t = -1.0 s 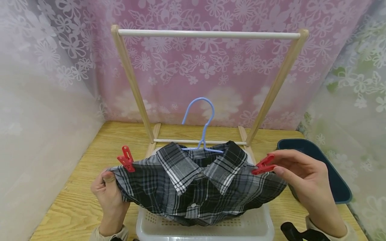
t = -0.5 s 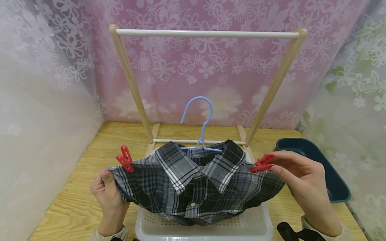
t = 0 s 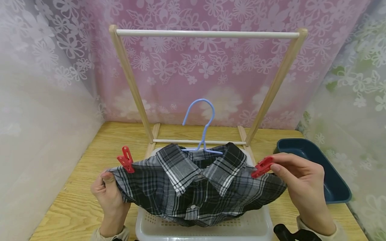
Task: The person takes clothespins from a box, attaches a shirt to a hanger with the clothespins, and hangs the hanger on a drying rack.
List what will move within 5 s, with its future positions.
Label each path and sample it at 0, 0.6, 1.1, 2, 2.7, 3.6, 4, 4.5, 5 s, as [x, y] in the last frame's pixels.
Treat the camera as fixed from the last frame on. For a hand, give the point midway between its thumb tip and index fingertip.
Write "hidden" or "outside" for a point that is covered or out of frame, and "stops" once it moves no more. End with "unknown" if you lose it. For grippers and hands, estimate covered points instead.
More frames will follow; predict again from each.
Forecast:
gray plaid shirt: [198, 189] [197, 188] [197, 188] [201, 182] [201, 181] [202, 182] [207, 184] [205, 184] [211, 186]
light blue hanger: [204, 134] [204, 133] [204, 130] [207, 122] [207, 119] [208, 119] [213, 124] [219, 126] [237, 123]
red clothespin: [263, 167] [264, 167] [263, 166] [266, 158] [270, 156] [270, 157] [281, 162] [283, 161] [301, 164]
red clothespin: [127, 161] [127, 160] [126, 159] [133, 151] [133, 148] [133, 149] [135, 152] stops
left hand: [117, 177] [117, 176] [117, 176] [127, 165] [130, 160] [130, 161] [130, 162] [123, 160] [135, 175]
right hand: [275, 160] [273, 166] [268, 179] [274, 169] [277, 166] [275, 169] [284, 168] [287, 166] [300, 168]

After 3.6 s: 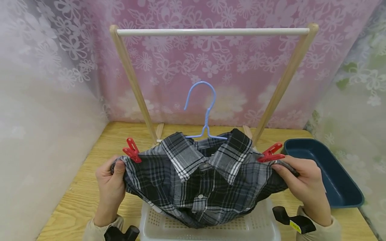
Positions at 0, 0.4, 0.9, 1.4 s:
gray plaid shirt: [203, 182] [208, 184] [206, 184] [213, 186]
light blue hanger: [207, 118] [212, 123] [218, 125] [236, 121]
red clothespin: [271, 154] [283, 158] [285, 158] [304, 160]
left hand: [130, 164] [130, 165] [124, 163] [137, 177]
right hand: [278, 167] [287, 165] [290, 163] [303, 164]

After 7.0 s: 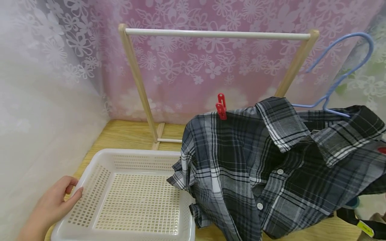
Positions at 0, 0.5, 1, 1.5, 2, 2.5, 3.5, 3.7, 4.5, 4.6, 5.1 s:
gray plaid shirt: hidden hidden [276, 148] [268, 133] [267, 135] [267, 134] [267, 132] [267, 132] [267, 134] [267, 134] [270, 138]
light blue hanger: hidden hidden [298, 64] [288, 40] [287, 39] [288, 40] [288, 42] [287, 43] [285, 42] [285, 41] [286, 38]
red clothespin: hidden hidden [369, 123] [352, 95] [351, 95] [351, 96] [352, 98] [351, 97] [349, 96] [350, 94] [350, 91]
red clothespin: hidden hidden [214, 85] [218, 62] stops
left hand: [86, 187] [86, 187] [86, 187] [85, 187] [74, 184] [91, 158] [138, 99] [145, 97] [154, 99] [152, 101] [145, 108]

